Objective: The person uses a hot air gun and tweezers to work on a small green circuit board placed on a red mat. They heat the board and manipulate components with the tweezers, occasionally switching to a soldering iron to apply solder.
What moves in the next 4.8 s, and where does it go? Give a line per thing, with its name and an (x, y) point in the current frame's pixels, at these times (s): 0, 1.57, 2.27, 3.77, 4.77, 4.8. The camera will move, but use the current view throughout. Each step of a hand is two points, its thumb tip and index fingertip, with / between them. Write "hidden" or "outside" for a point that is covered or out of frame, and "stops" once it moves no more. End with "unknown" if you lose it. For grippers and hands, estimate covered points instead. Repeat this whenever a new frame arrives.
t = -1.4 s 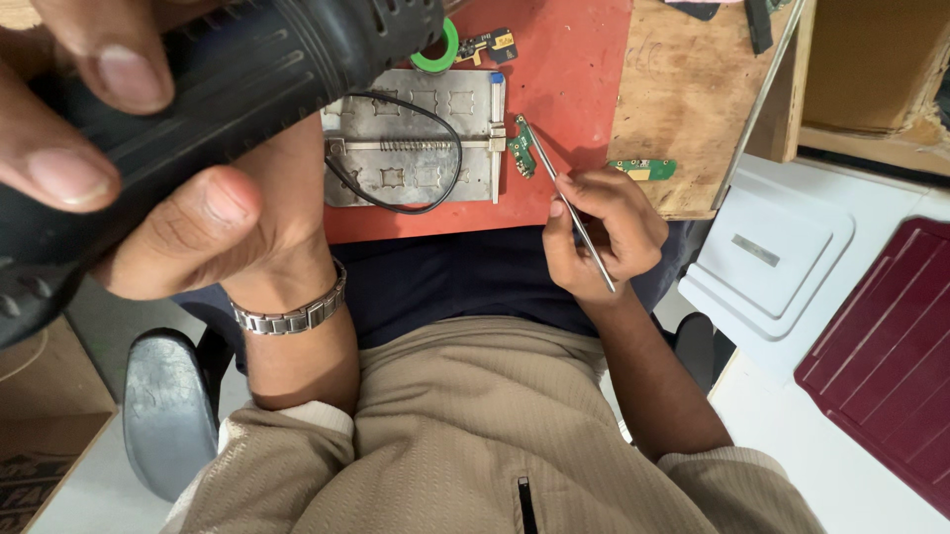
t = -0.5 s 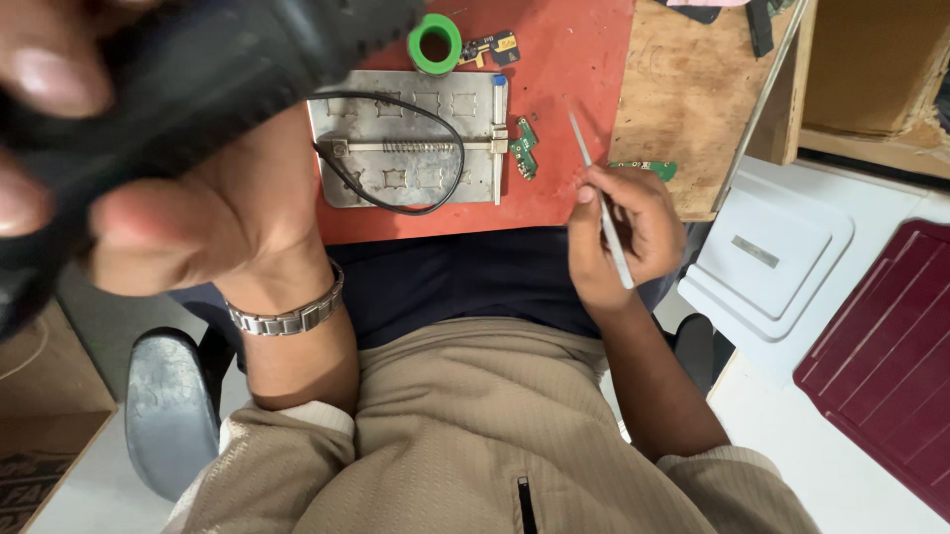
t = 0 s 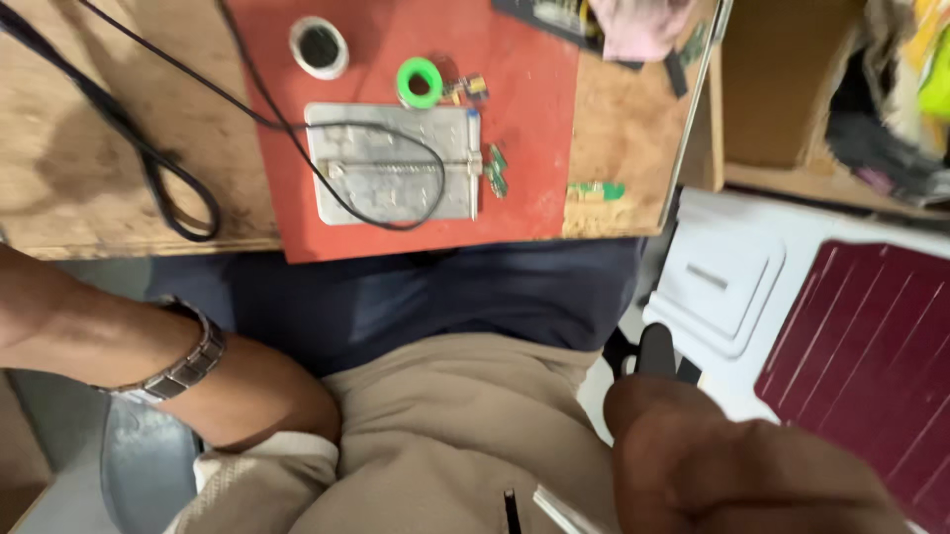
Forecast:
black hot air gun: hidden (132, 237) (215, 225) (123, 143) stops
metal tweezers: (564, 512) (628, 14) stops
blue soldering iron: hidden hidden (619, 196) (628, 179) stops
left hand: (31, 205)/outside (69, 357)/(63, 284) (233, 300)/(185, 188) outside outside outside
right hand: (549, 352)/(560, 338) (423, 16)/outside (641, 198)/(647, 199) (646, 178)/(651, 179) stops

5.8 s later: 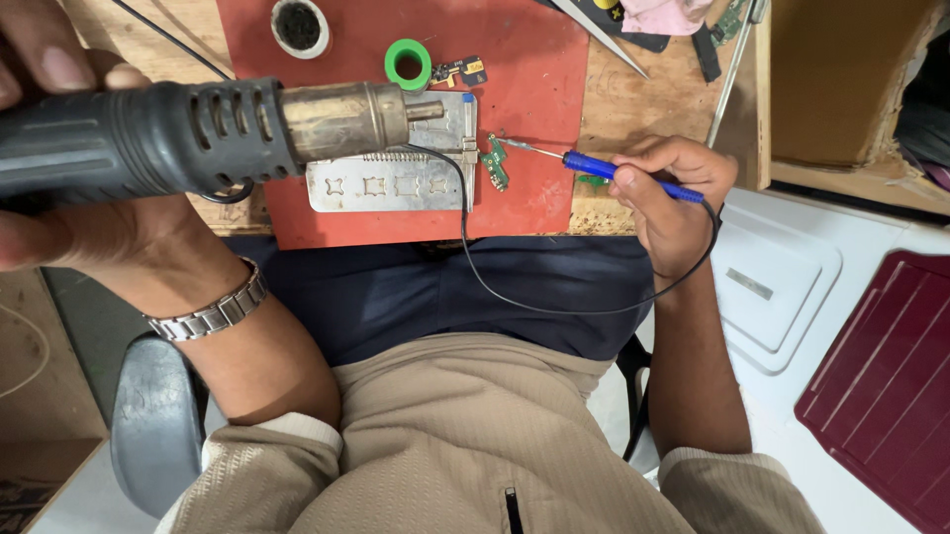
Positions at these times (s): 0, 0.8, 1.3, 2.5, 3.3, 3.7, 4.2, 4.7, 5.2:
left hand: (3, 249)/(18, 93) outside/(16, 87) (3, 247)/(12, 90) (13, 240)/(11, 77) (12, 242)/(10, 89) (16, 244)/(18, 89) (16, 241)/(18, 98) (14, 243)/(24, 92) (21, 236)/(40, 87)

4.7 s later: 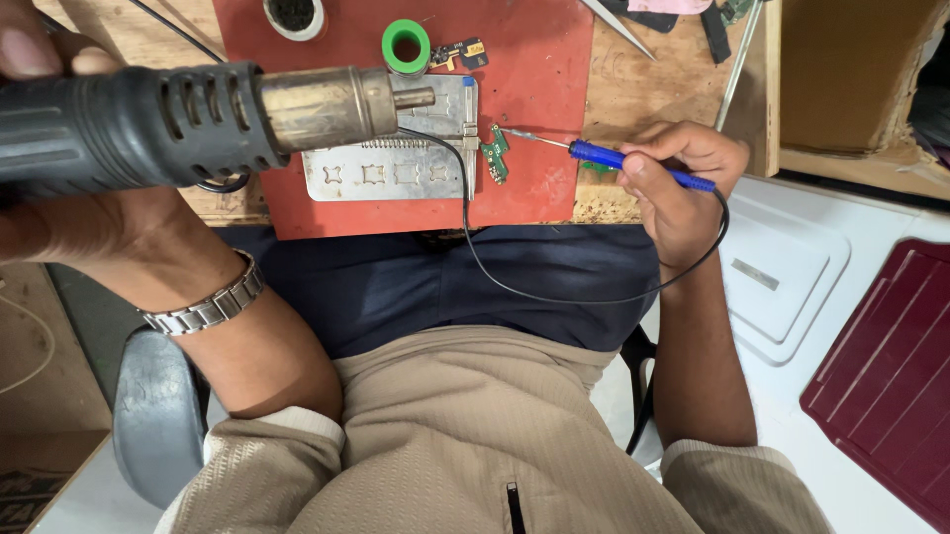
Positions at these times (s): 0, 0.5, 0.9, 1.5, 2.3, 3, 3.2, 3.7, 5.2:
black hot air gun: (113, 128) (114, 127) (112, 128) (91, 136) (84, 138) (65, 142) (72, 136) (64, 144) (232, 198)
blue soldering iron: (612, 159) (611, 159) (613, 159) (623, 159) (713, 187) (647, 173) (628, 165) (622, 167) (599, 104)
left hand: outside/(3, 79) (5, 230)/(20, 74) outside/(23, 75) outside outside outside outside outside (165, 279)/(177, 243)
right hand: (634, 155)/(636, 159) (634, 156)/(637, 161) (639, 156)/(643, 160) (651, 150)/(657, 162) (719, 185)/(728, 189) (680, 168)/(688, 173) (655, 159)/(662, 167) (644, 144)/(653, 156) (595, 120)/(614, 83)

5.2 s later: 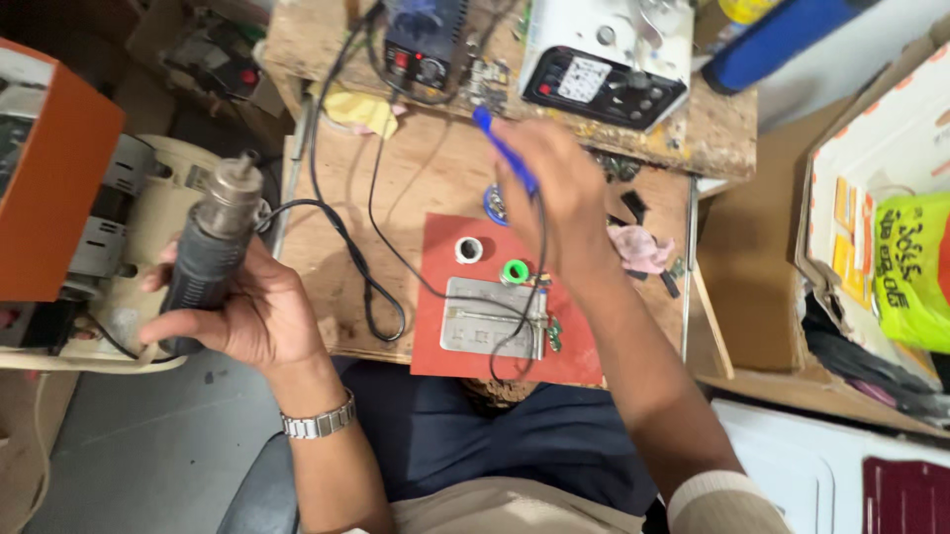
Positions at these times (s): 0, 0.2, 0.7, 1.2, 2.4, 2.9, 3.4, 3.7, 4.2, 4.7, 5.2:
black hot air gun: (211, 255) (258, 242) (294, 262) (196, 283) (156, 201) (164, 186) (134, 189) (89, 200) (96, 193) (135, 160) (110, 147)
metal tweezers: (504, 62) (504, 62) (504, 62) (504, 62) (504, 62) (504, 62) (504, 62) (506, 36) (576, 52) (552, 71) (554, 111)
blue soldering iron: (502, 145) (578, 76) (529, 35) hidden hidden hidden hidden hidden hidden hidden hidden
pink cloth: (640, 249) (640, 249) (640, 249) (640, 249) (571, 90) outside stops
left hand: (154, 330)/(164, 298) (184, 306)/(206, 263) (218, 310)/(240, 255) (174, 365)/(146, 275) (132, 288)/(103, 181) (172, 259)/(129, 152) (129, 221)/(86, 154) outside/(2, 179) outside/(6, 174) (155, 220)/(109, 134) (183, 215)/(135, 118)
right hand: (504, 158)/(508, 129) (565, 79)/(575, 61) (544, 40)/(529, 0) (610, 73)/(602, 25) (583, 102)/(589, 102) (624, 42)/(637, 15) (582, 54)/(572, 34) (534, 66)/(536, 40) (567, 81)/(576, 57) (537, 109)/(552, 72) (529, 144)/(540, 124)

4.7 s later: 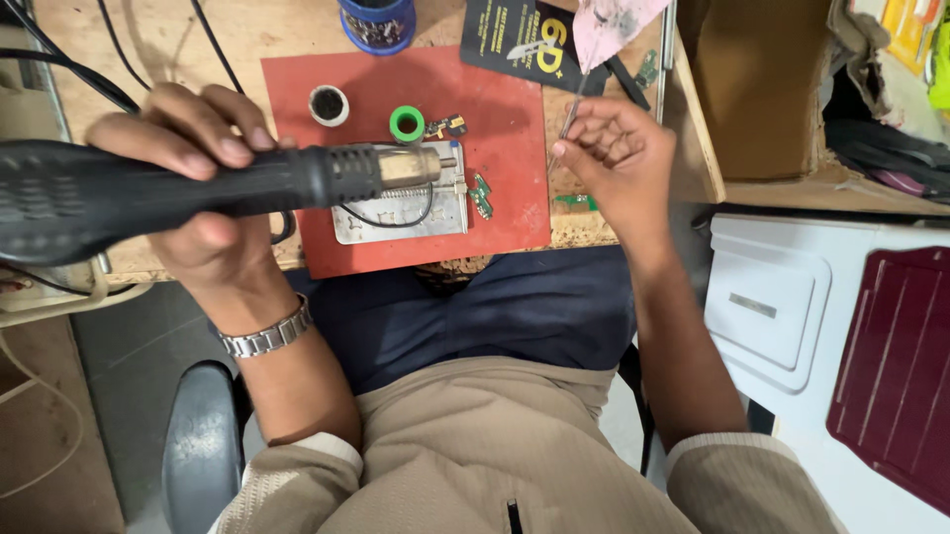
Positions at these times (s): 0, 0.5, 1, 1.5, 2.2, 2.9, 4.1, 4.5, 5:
black hot air gun: (208, 185) (191, 174) (189, 180) (177, 184) (185, 181) (181, 176) (226, 184) (333, 186) (305, 194)
metal tweezers: (573, 111) (568, 148) (568, 165) (584, 196) (557, 235) (578, 199) (574, 221) (596, 216) (612, 180)
left hand: (220, 236)/(189, 164) (244, 232)/(212, 151) (246, 237)/(211, 151) (237, 232)/(205, 151) (255, 232)/(219, 150) (254, 231)/(223, 145) (325, 233)/(300, 160) (433, 219)/(399, 166) (407, 236)/(375, 170)
right hand: (559, 145)/(573, 112) (551, 177)/(562, 159) (554, 184)/(553, 163) (555, 188)/(567, 186) (543, 207)/(552, 187) (562, 187)/(553, 175) (559, 196)/(566, 191) (573, 206)/(572, 192) (578, 205)/(576, 194)

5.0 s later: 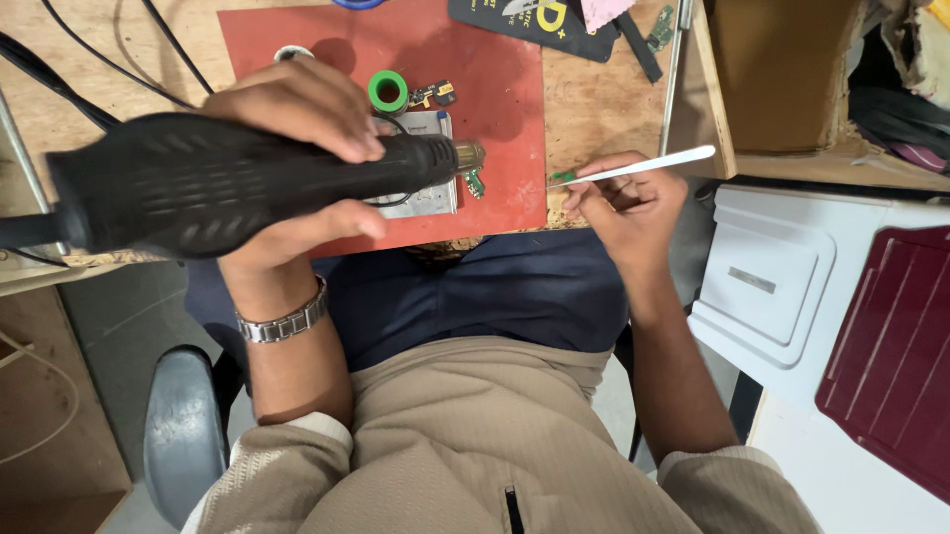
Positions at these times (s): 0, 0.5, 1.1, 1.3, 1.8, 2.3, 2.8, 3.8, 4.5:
black hot air gun: (260, 178) (99, 128) (118, 149) (115, 149) (108, 146) (112, 155) (109, 154) (99, 149) (120, 157)
metal tweezers: (632, 168) (597, 173) (595, 156) (618, 160) (616, 156) (611, 155) (609, 156) (601, 164) (600, 194)
left hand: (387, 229)/(348, 148) (18, 262)/(8, 130) (50, 255)/(29, 143) (62, 260)/(42, 150) (64, 252)/(40, 146) (63, 257)/(39, 146) (64, 261)/(39, 146) (67, 248)/(33, 142) (74, 251)/(53, 143)
right hand: (584, 184)/(583, 172) (554, 178)/(563, 169) (575, 160)/(580, 153) (591, 156)/(600, 146) (578, 161)/(591, 143) (575, 163)/(587, 130) (576, 160)/(586, 116) (572, 170)/(580, 106) (575, 183)/(575, 167)

